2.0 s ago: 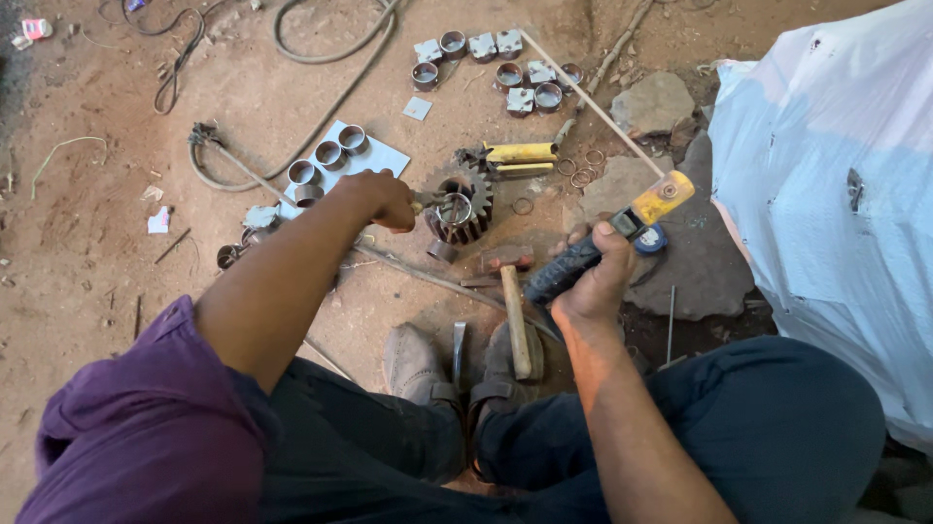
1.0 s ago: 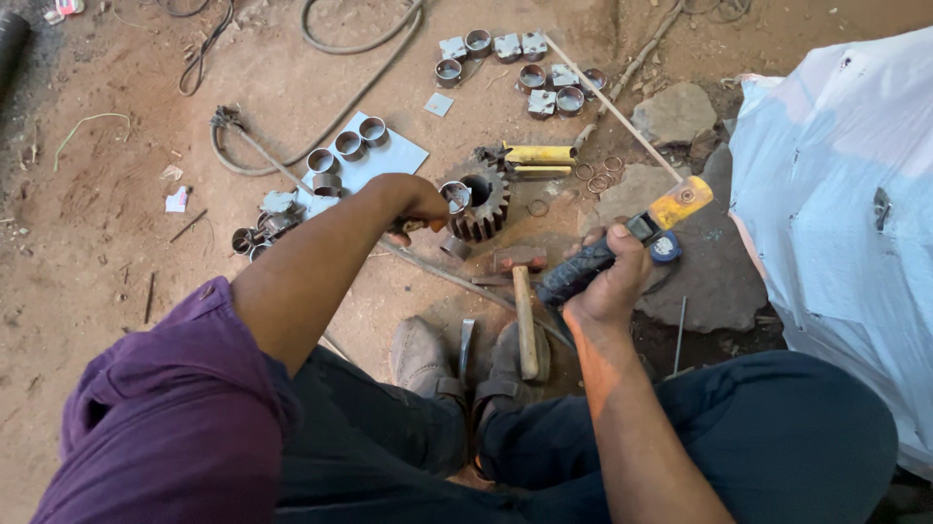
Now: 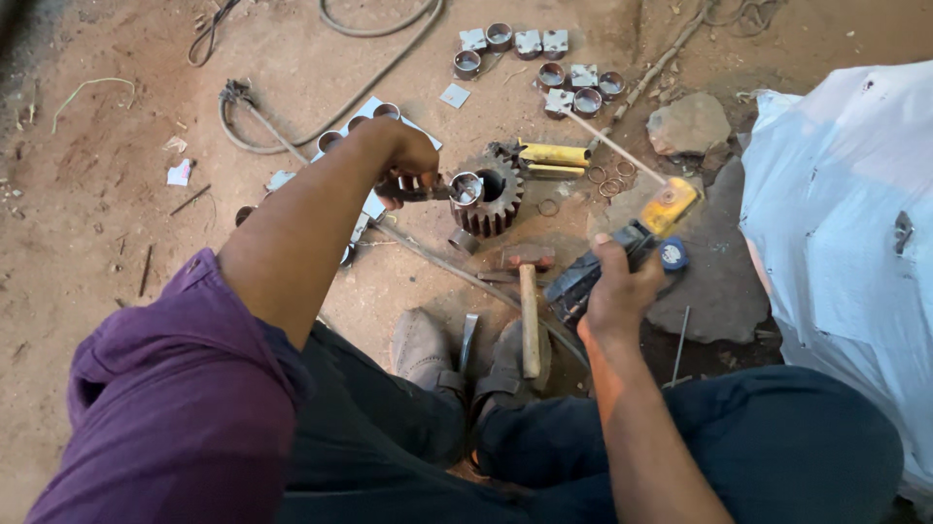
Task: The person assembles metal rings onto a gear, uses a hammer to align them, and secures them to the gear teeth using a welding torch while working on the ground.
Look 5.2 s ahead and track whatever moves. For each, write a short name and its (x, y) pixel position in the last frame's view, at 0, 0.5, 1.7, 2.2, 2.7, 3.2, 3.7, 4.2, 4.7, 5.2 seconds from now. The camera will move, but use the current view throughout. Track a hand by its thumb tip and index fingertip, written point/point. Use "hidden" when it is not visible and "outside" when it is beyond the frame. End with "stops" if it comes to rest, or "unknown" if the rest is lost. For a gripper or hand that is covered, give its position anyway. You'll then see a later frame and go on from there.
yellow and black welding electrode holder: (630, 245) (624, 245) (579, 242) (597, 246) (626, 244) (619, 250) (582, 276) (574, 280) (578, 281) (573, 287)
pliers: (415, 191) (416, 190) (391, 173) (432, 180) (455, 161) stops
metal ring cup with square base: (466, 188) (466, 186) (434, 185) (457, 192) (468, 186) stops
left hand: (431, 188)/(416, 196) (430, 179)/(415, 193) (406, 158)/(395, 156) (437, 161)/(431, 147) (475, 138)/(467, 130) (474, 116)/(471, 115) (468, 93)/(466, 120) (457, 92)/(457, 118) (457, 96)/(457, 121) (459, 98)/(458, 126)
right hand: (604, 240)/(616, 235) (594, 243)/(609, 244) (538, 253)/(558, 252) (559, 254)/(574, 253) (590, 243)/(605, 243) (581, 249)/(596, 249) (543, 283)/(562, 287) (538, 288)/(557, 292) (538, 287)/(556, 291) (538, 289)/(555, 279)

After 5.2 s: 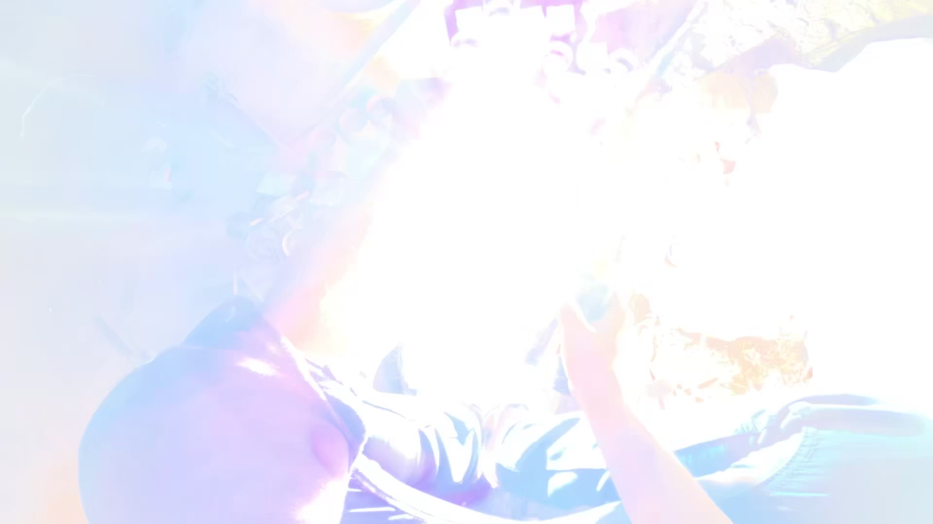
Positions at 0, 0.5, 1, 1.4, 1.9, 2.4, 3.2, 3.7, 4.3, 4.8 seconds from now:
yellow and black welding electrode holder: (595, 291) (591, 285) (592, 280) (590, 279) (587, 277) (588, 278) (593, 275) (590, 275) (587, 276) (623, 270)
right hand: (557, 295)/(573, 282) (553, 294)/(567, 297) (554, 287)/(568, 283) (553, 295)/(555, 288) (548, 288)/(564, 281) (549, 292)/(563, 292) (555, 284)/(571, 287) (551, 285)/(563, 288) (547, 287)/(558, 290) (579, 275)/(590, 279)

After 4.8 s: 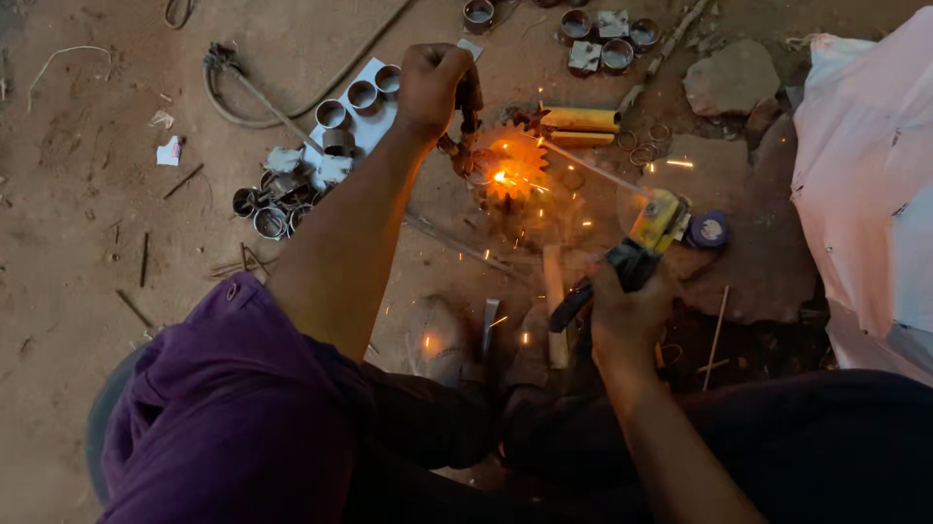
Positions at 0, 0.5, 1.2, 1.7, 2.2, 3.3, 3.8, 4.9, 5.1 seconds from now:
yellow and black welding electrode holder: (637, 256) (623, 257) (618, 257) (633, 194) (627, 231) (636, 241) stops
pliers: (466, 125) (467, 124) (465, 126) (466, 125) (470, 112) (267, 156) (242, 161) (246, 163) (251, 150)
metal ring cup with square base: (480, 166) (481, 165) (481, 167) (481, 165) (485, 156) (448, 160) (417, 165) (301, 219) (301, 217)
left hand: (464, 58)/(472, 89) (463, 59)/(470, 85) (462, 58)/(468, 82) (465, 55)/(474, 82) (466, 54)/(476, 81) (68, 66)/(126, 88) (33, 80)/(101, 101) (244, 95)/(211, 79) (249, 113)/(216, 74)
right hand: (593, 261)/(604, 265) (580, 260)/(598, 262) (575, 261)/(592, 262) (591, 215)/(627, 208) (629, 251)/(635, 226) (659, 217)/(643, 171) (657, 222)/(643, 180) (668, 207)/(652, 166) (666, 208)/(649, 166)

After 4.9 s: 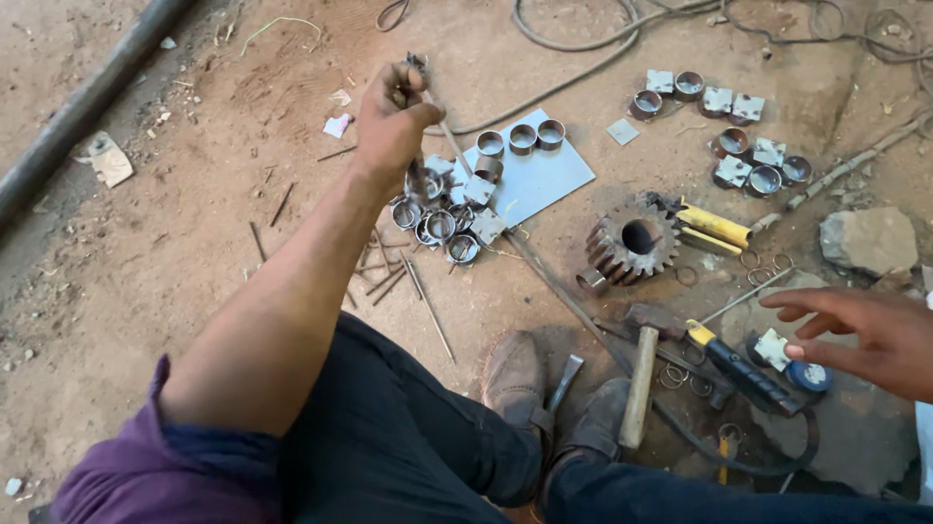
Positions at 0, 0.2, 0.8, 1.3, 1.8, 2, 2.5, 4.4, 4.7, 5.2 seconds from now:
pliers: (415, 163) (421, 154) (426, 152) (430, 152) (420, 164) (422, 169) hidden (532, 292) stops
short rusty metal rod: hidden hidden hidden hidden hidden hidden hidden (327, 311) (328, 288) (330, 230)
left hand: (440, 109)/(422, 88) (434, 123)/(427, 85) (442, 129)/(437, 71) (442, 110)/(439, 81) (452, 110)/(454, 104) (457, 115)/(463, 111) (496, 219)/(506, 218) (314, 331)/(310, 311) (341, 309)/(342, 294) (358, 275)/(358, 269)
right hand: (780, 346)/(772, 300) (778, 346)/(769, 299) (778, 343)/(772, 299) (779, 343)/(772, 299) (779, 339)/(772, 297) (777, 340)/(771, 298) (785, 346)/(769, 292) (755, 336)/(757, 309) (674, 326)/(671, 298) (739, 361)/(728, 322)

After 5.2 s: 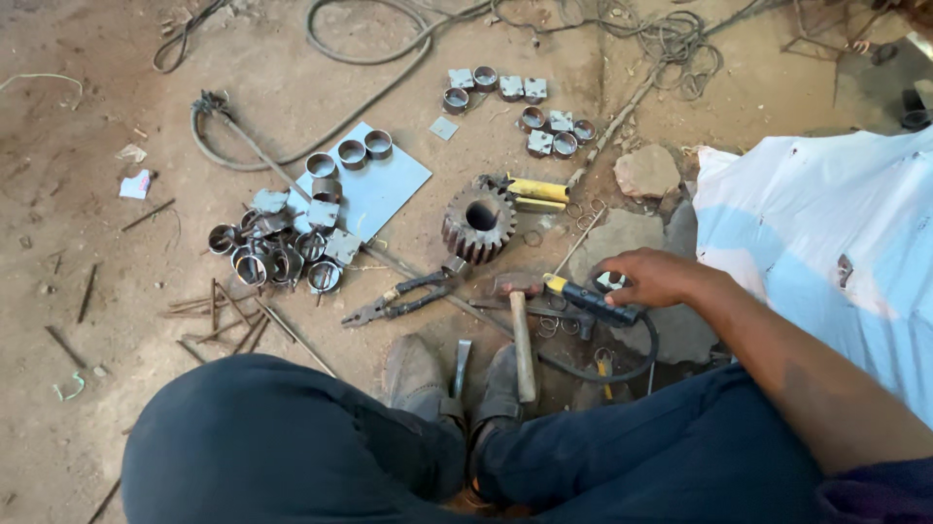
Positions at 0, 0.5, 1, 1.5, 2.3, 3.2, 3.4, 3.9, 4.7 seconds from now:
metal ring cup with square base: (564, 144) (564, 144) (564, 144) (564, 144) (579, 157) (562, 190) (557, 197) (553, 183) (550, 183)
short rusty metal rod: (180, 299) (145, 168) (507, 175) (498, 170) (500, 177) (512, 181) (526, 193) (521, 204) (521, 219)
left hand: (231, 338)/(229, 331) (137, 188)/(152, 194) (480, 186)/(489, 171) (444, 176)/(462, 180) (459, 216)/(480, 202) (496, 193)/(498, 180) (500, 205)/(505, 190) (497, 218)/(504, 208) (511, 228)/(519, 243)
right hand: (610, 305)/(593, 275) (640, 283)/(626, 251) (604, 215)/(599, 193) (575, 177)/(581, 161) (585, 157)/(585, 151) (573, 200)/(583, 160) (567, 204)/(576, 164) (563, 202)/(571, 164) (545, 219)/(545, 189)

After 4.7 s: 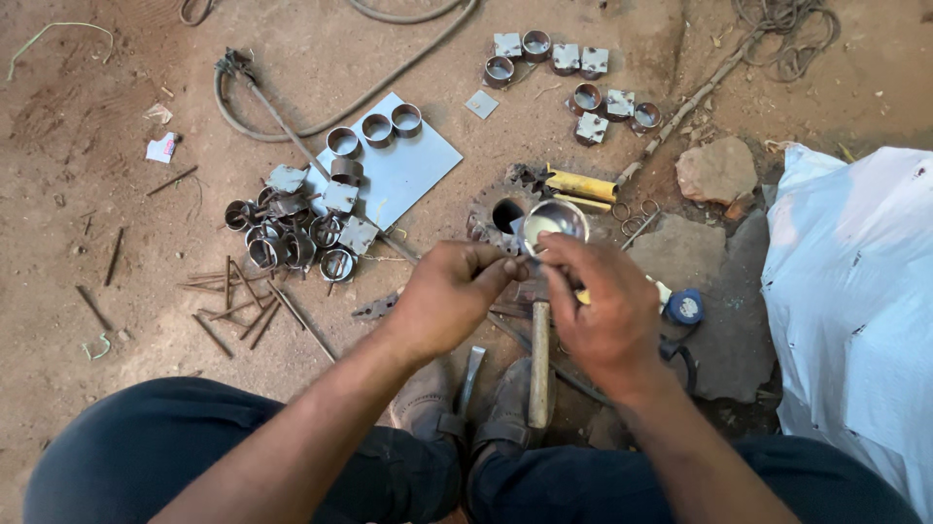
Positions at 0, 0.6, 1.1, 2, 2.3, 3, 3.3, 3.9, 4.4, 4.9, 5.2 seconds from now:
metal ring cup with square base: (555, 230) (549, 225) (572, 258) (525, 200) (513, 194) (528, 201) (524, 217) (550, 260) (567, 264) (580, 282) (577, 282)
short rusty metal rod: (522, 261) (531, 239) (549, 261) (505, 221) (497, 214) (511, 217) (511, 233) (533, 260) (549, 260) (568, 275) (561, 280)
small rusty wire ring: hidden hidden hidden hidden hidden hidden (608, 226) (554, 257) (557, 273) (568, 289) (564, 289)
left hand: (510, 269)/(519, 283) (508, 260)/(519, 267) (524, 274)/(524, 265) (482, 236)/(486, 244) (473, 230)/(480, 238) (488, 230)/(492, 243) (485, 247)/(489, 257) (505, 270)/(503, 275) (518, 271)/(522, 270) (526, 287)/(536, 269) (529, 287)/(524, 272)
right hand: (548, 266)/(548, 237) (543, 274)/(623, 195) (531, 293)/(578, 215) (568, 369)/(567, 352) (577, 357)/(567, 347) (565, 336)/(564, 326) (607, 237)/(617, 225) (584, 261)/(594, 247) (553, 323)/(597, 211) (553, 326)/(587, 237) (550, 332)/(582, 233)

